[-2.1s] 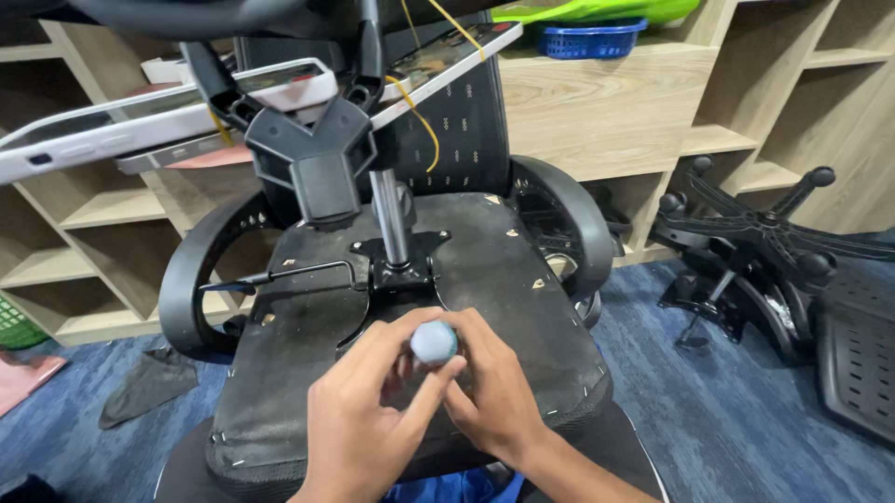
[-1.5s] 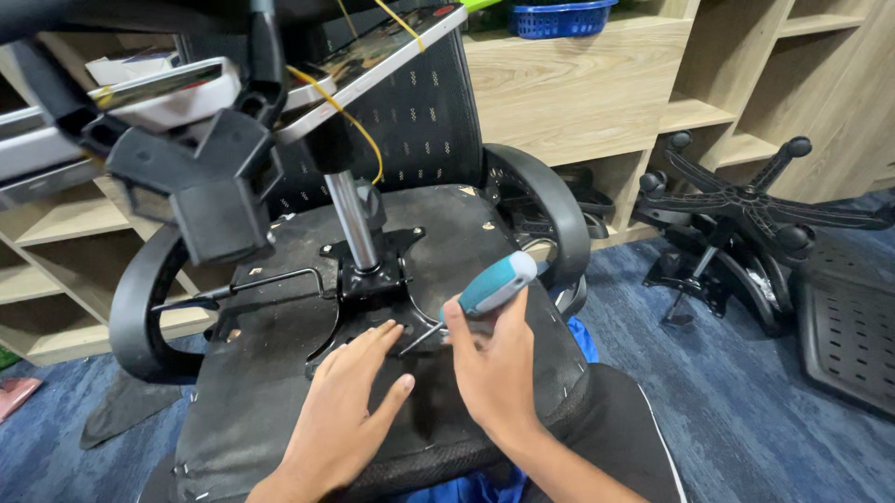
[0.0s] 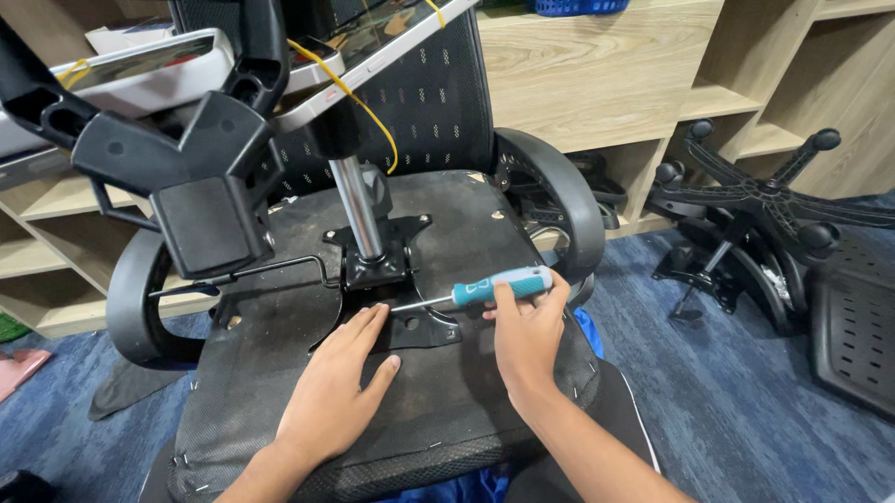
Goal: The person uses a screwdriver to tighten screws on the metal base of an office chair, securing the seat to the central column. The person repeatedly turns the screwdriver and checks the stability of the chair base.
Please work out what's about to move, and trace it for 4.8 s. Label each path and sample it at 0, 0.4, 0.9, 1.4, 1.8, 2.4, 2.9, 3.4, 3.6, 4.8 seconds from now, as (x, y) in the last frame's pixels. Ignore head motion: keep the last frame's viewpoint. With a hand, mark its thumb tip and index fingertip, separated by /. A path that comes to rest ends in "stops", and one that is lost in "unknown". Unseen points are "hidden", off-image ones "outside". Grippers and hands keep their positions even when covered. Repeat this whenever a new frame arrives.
teal and grey screwdriver: (478, 292) (476, 292) (475, 294) (474, 291) (472, 294) (473, 294) (465, 299) (462, 299) (459, 302) (459, 294)
right hand: (501, 282)/(528, 269) (501, 273)/(520, 282) (505, 275)/(521, 271) (503, 282)/(532, 265) (501, 280)/(516, 281) (508, 284)/(533, 264) (492, 273)/(508, 282) (496, 281)/(503, 272) (487, 278)/(502, 286) (486, 275)/(500, 288)

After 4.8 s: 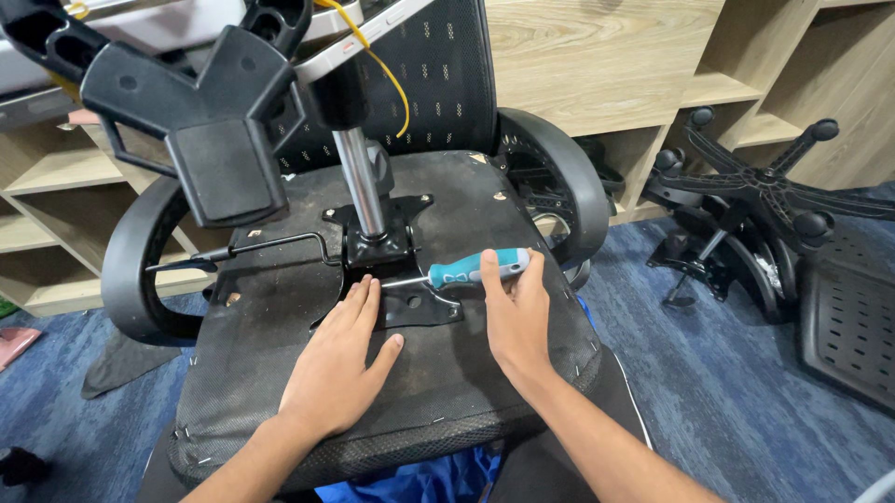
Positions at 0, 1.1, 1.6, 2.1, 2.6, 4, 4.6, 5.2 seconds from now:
right hand: (486, 252)/(499, 266) (488, 257)/(503, 255) (496, 269)/(508, 246) (492, 254)/(492, 275) (499, 266)/(507, 250) (488, 255)/(497, 255) (493, 272)/(515, 251) (482, 255)/(494, 257)

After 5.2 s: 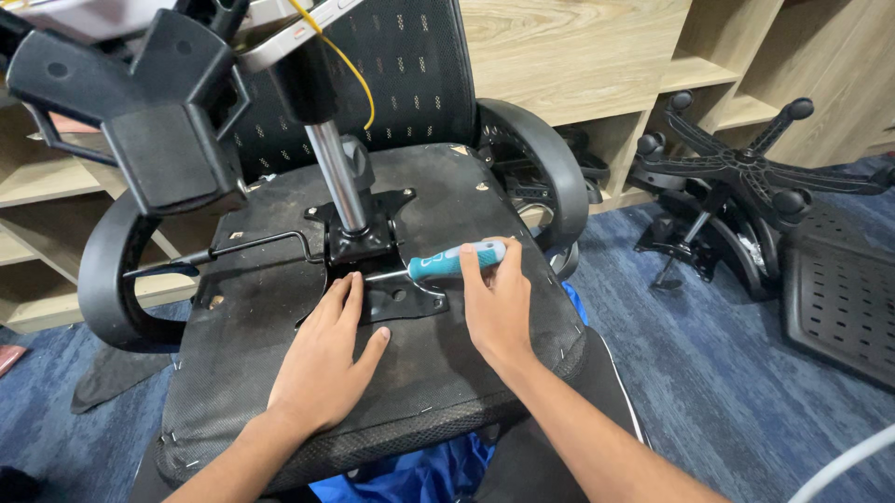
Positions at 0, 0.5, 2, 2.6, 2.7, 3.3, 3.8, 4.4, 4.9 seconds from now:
right hand: (466, 247)/(479, 248) (464, 251)/(478, 262) (468, 260)/(494, 239) (469, 249)/(481, 242) (468, 250)/(486, 236) (473, 243)/(481, 247) (477, 246)/(480, 240) (477, 253)/(492, 235) (469, 243)/(477, 257)

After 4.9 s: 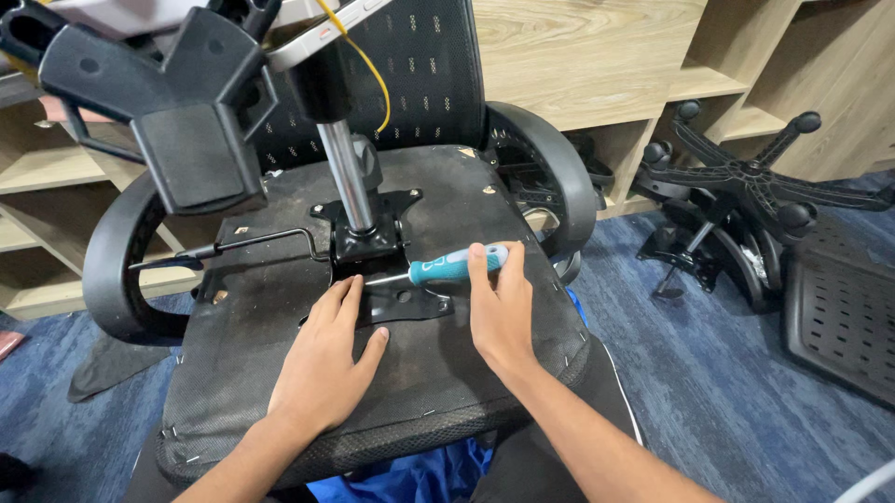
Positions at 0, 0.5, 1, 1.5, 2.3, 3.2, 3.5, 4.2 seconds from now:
teal and grey screwdriver: (441, 267) (440, 265) (441, 267) (440, 268) (439, 264) (450, 256) (461, 253) (462, 241)
black office chair with upturned seat and metal column: (373, 282) (373, 282) (373, 282) (373, 282) (373, 282) (379, 284) (383, 279) (381, 266)
left hand: (383, 332)/(353, 276) (382, 332)/(353, 276) (380, 332)/(353, 276) (380, 331)/(353, 277) (383, 332)/(353, 277) (247, 353)/(175, 371) (260, 359)/(191, 375) (342, 370)/(305, 330)
right hand: (475, 247)/(482, 261) (478, 255)/(488, 236) (479, 260)/(492, 239) (472, 245)/(483, 257) (474, 247)/(481, 251) (483, 238)/(494, 245) (491, 230)/(507, 236) (491, 225)/(509, 230)

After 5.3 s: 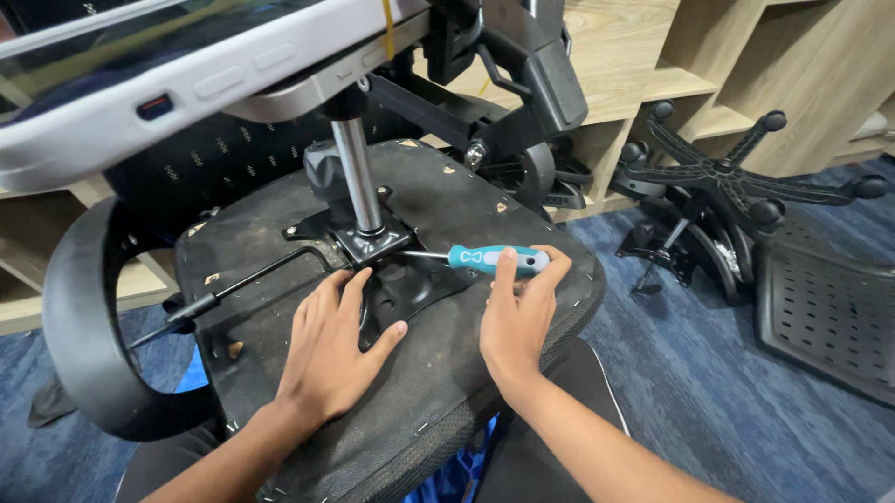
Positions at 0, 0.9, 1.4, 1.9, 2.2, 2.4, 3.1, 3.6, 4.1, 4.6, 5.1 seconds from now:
teal and grey screwdriver: (478, 258) (470, 258) (467, 271) (462, 277) (456, 271) (453, 273) (446, 278) (447, 281) (436, 292) (444, 293) (448, 282)
black office chair with upturned seat and metal column: (385, 282) (383, 277) (383, 281) (386, 299) (391, 296) (387, 299) (382, 306) stops
left hand: (401, 326)/(363, 264) (419, 322)/(398, 255) (402, 327)/(399, 265) (382, 349)/(387, 282) (384, 353)/(389, 297) (373, 357)/(384, 304) (351, 357)/(363, 293) (392, 338)/(357, 289) (391, 339)/(357, 289) (392, 341)/(377, 287) (392, 342)/(369, 291)
right hand: (507, 250)/(525, 251) (499, 261)/(517, 250) (497, 279)/(514, 271) (494, 283)/(518, 269) (493, 273)/(503, 256) (493, 271)/(503, 253) (493, 279)/(495, 258) (482, 271)/(493, 262) (466, 312)/(468, 276) (479, 305)/(486, 260) (466, 282)/(486, 260)

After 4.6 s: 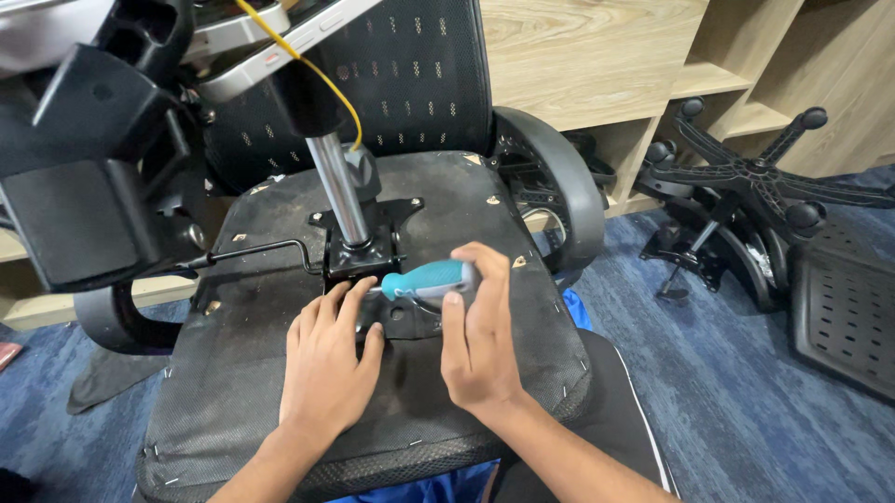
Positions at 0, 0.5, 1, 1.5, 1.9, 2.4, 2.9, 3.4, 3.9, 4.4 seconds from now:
right hand: (456, 296)/(463, 251) (447, 274)/(470, 253) (451, 284)/(480, 234) (448, 270)/(473, 246) (453, 282)/(488, 234) (452, 277)/(482, 239) (457, 273)/(475, 255) (442, 294)/(472, 244) (438, 292)/(466, 250) (436, 287)/(461, 256)

